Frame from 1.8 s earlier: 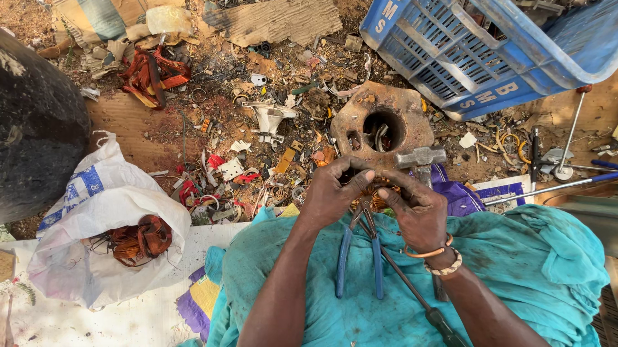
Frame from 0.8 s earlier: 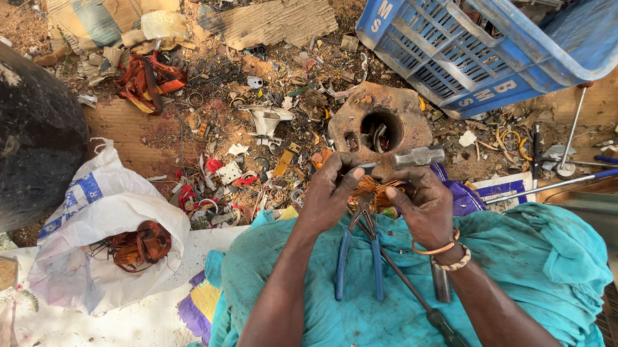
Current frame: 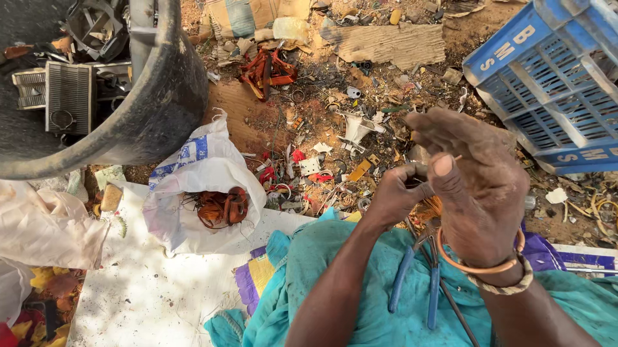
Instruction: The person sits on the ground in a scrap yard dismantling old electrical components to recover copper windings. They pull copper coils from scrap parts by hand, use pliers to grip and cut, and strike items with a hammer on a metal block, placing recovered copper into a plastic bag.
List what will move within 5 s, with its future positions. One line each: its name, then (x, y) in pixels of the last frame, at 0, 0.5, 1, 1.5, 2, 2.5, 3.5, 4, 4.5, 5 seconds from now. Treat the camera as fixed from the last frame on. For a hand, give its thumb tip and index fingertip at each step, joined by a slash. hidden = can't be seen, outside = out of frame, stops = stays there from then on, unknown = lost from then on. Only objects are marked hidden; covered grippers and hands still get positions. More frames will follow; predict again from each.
unravelled copper wire bundle: (432, 205) (435, 216) (472, 195) (440, 181) (429, 177) (419, 173) (411, 171) (417, 172) (418, 174) (427, 182)
left hand: (443, 187)/(440, 176) (426, 180)/(423, 174) (439, 212)/(432, 192) (442, 207)/(442, 202) (423, 182)/(413, 195) (428, 193)/(429, 191) (424, 185)/(420, 184) (426, 192)/(426, 191) (425, 189)/(426, 189) (433, 196)/(437, 203)
right hand: (447, 176)/(455, 126) (433, 237)/(439, 208) (498, 190)/(479, 182) (447, 219)/(453, 201) (451, 221)/(441, 209) (478, 206)/(481, 183) (489, 205)/(494, 200) (453, 223)/(453, 204) (443, 227)/(446, 216) (457, 218)/(456, 204)

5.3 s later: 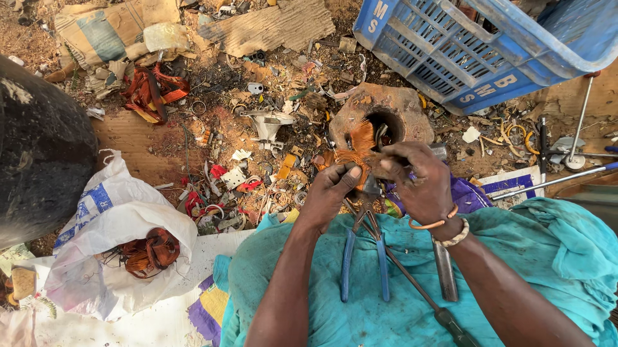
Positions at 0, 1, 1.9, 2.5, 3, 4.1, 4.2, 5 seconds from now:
unravelled copper wire bundle: (356, 154) (361, 177) (356, 166) (348, 169) (358, 165) (368, 190) stops
steel hammer: (435, 193) (435, 193) (415, 198) (383, 195) (412, 189) (415, 163) stops
left hand: (359, 172)/(366, 176) (363, 184)/(357, 173) (348, 166)/(338, 161) (350, 165)/(344, 159) (354, 168)/(341, 159) (374, 204)/(369, 178) (373, 204)/(370, 179) (373, 204)/(370, 187)
right hand: (384, 166)/(385, 155) (382, 167)/(378, 162) (409, 220)/(416, 183) (399, 212)/(399, 169) (416, 212)/(424, 173) (392, 186)/(383, 177) (392, 186)/(383, 178) (384, 187)/(381, 175)

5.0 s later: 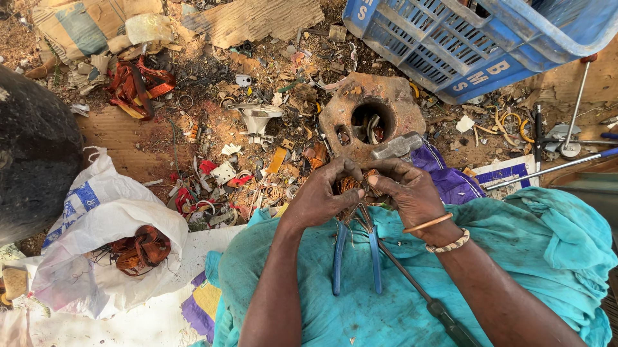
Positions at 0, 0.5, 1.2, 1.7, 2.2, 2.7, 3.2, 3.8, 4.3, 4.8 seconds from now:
unravelled copper wire bundle: (359, 184) (364, 180) (373, 182) (381, 177) (373, 170) (360, 178) (345, 168) (359, 178) (359, 182) (360, 171)
dark metal core piece: hidden hidden hidden hidden hidden hidden (390, 156) (372, 177) (373, 179) (401, 180)
left hand: (364, 197)/(360, 179) (362, 194)/(355, 188) (367, 188)/(363, 176) (291, 198)/(291, 188) (383, 207)/(366, 149) (369, 197)/(363, 159) (345, 181)/(339, 156) (363, 177)/(364, 165) (366, 178)/(365, 168) (349, 171)/(351, 166)
right hand: (375, 179)/(373, 166) (378, 173)/(380, 162) (381, 172)/(374, 164) (402, 171)/(398, 161) (390, 169)/(384, 156) (384, 177)/(384, 163) (392, 165)/(392, 151) (378, 182)/(383, 171) (377, 187)/(381, 169) (382, 180)/(388, 166)

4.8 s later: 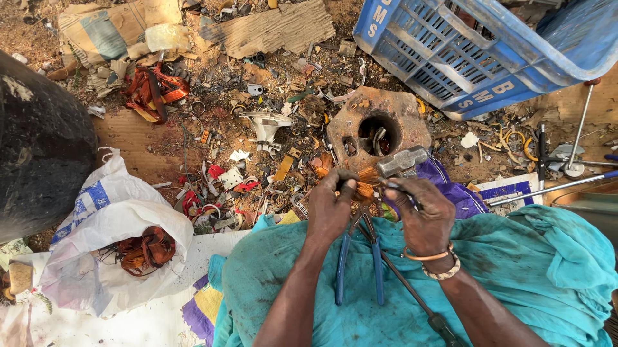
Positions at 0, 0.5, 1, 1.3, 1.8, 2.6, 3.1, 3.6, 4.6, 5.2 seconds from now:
unravelled copper wire bundle: (363, 183) (363, 189) hidden hidden hidden (336, 202) (348, 187) (318, 178) hidden (121, 256)
dark metal core piece: (404, 193) (383, 185) (381, 185) (378, 187) (440, 158) hidden hidden hidden hidden hidden
left hand: (352, 182)/(355, 177) (378, 191)/(372, 167) (374, 190)/(371, 176) (369, 187)/(363, 173) (336, 163)/(337, 153) (304, 159)/(314, 150) (300, 154)/(297, 137) (305, 155)/(302, 187) (384, 195)/(386, 169) (130, 236)/(135, 238)
right hand: (385, 193)/(391, 179) (387, 195)/(386, 181) (381, 198)/(386, 182) (382, 201)/(385, 186) (441, 169)/(440, 156) (378, 194)/(387, 153) (369, 182)/(367, 168) (379, 227)/(358, 204) (372, 162)/(355, 154) (388, 237)/(344, 217)

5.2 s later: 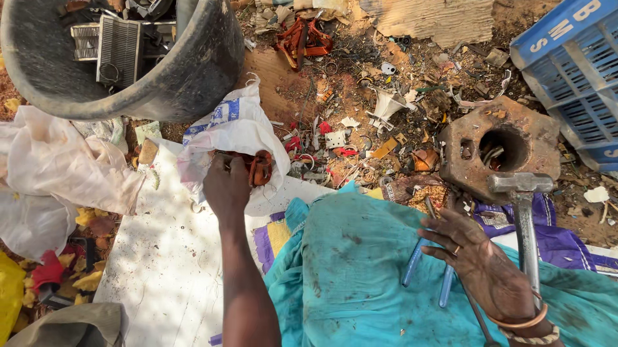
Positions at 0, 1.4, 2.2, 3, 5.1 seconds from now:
white funnel-shaped part: (387, 104) (399, 87) (607, 333) hidden hidden
left hand: (242, 152)/(242, 156) (397, 108)/(402, 98) (512, 324)/(516, 285) (423, 169)/(435, 144) (410, 149)/(410, 146)
right hand: (488, 242)/(438, 211) (510, 299)/(476, 270) outside (593, 319)/(574, 295) outside

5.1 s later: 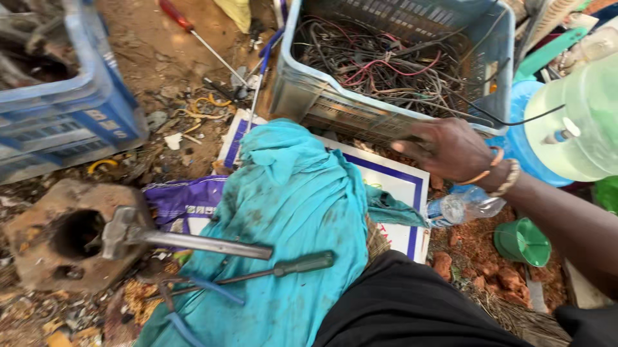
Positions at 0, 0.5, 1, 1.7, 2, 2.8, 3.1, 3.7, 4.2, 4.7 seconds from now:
small copper coil on metal core: hidden hidden (28, 312) (37, 300) (60, 281) (74, 294) (76, 292) (93, 269) (118, 257) (129, 225)
clear plastic water bottle: (465, 206) (451, 213) outside hidden hidden hidden hidden hidden hidden hidden
left hand: (55, 324)/(56, 317) outside (38, 313)/(25, 318) (33, 318)/(33, 316) (43, 316)/(44, 302) (42, 303)/(70, 286) (26, 310)/(49, 299) (21, 307)/(50, 287) (80, 281)/(81, 273) outside
right hand: (397, 156)/(400, 145) (458, 205)/(444, 191) (390, 103)/(378, 88) (150, 22)/outside outside (85, 290)/(56, 293) (89, 282)/(54, 287) (100, 276)/(96, 271) (112, 284)/(120, 280) (125, 235)/(116, 237)

